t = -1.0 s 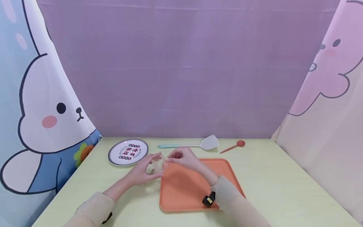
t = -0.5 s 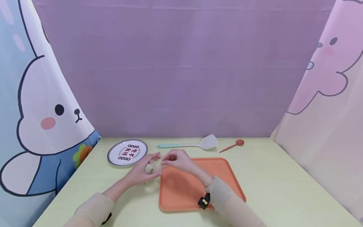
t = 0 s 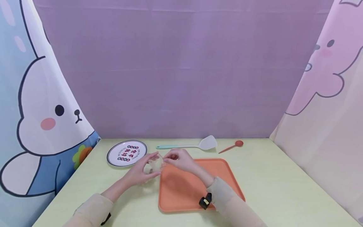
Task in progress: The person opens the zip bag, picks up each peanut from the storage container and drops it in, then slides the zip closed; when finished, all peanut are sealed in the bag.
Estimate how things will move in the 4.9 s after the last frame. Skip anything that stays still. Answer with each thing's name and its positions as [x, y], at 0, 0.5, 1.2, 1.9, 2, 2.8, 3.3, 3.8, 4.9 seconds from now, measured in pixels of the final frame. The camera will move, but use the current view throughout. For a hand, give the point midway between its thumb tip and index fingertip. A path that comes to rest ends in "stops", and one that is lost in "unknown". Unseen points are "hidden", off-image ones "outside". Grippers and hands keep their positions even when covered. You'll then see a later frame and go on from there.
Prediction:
clear zip bag with peanuts: [154, 166] [153, 169] [168, 159] [190, 160] [190, 160] [188, 163] [189, 162] [188, 160] [146, 168]
left hand: [158, 163] [156, 160] [157, 149] [179, 149] [180, 149] [184, 150] [182, 151] [179, 150] [136, 151]
right hand: [162, 160] [161, 171] [174, 144] [196, 147] [196, 147] [187, 150] [189, 150] [197, 150] [157, 154]

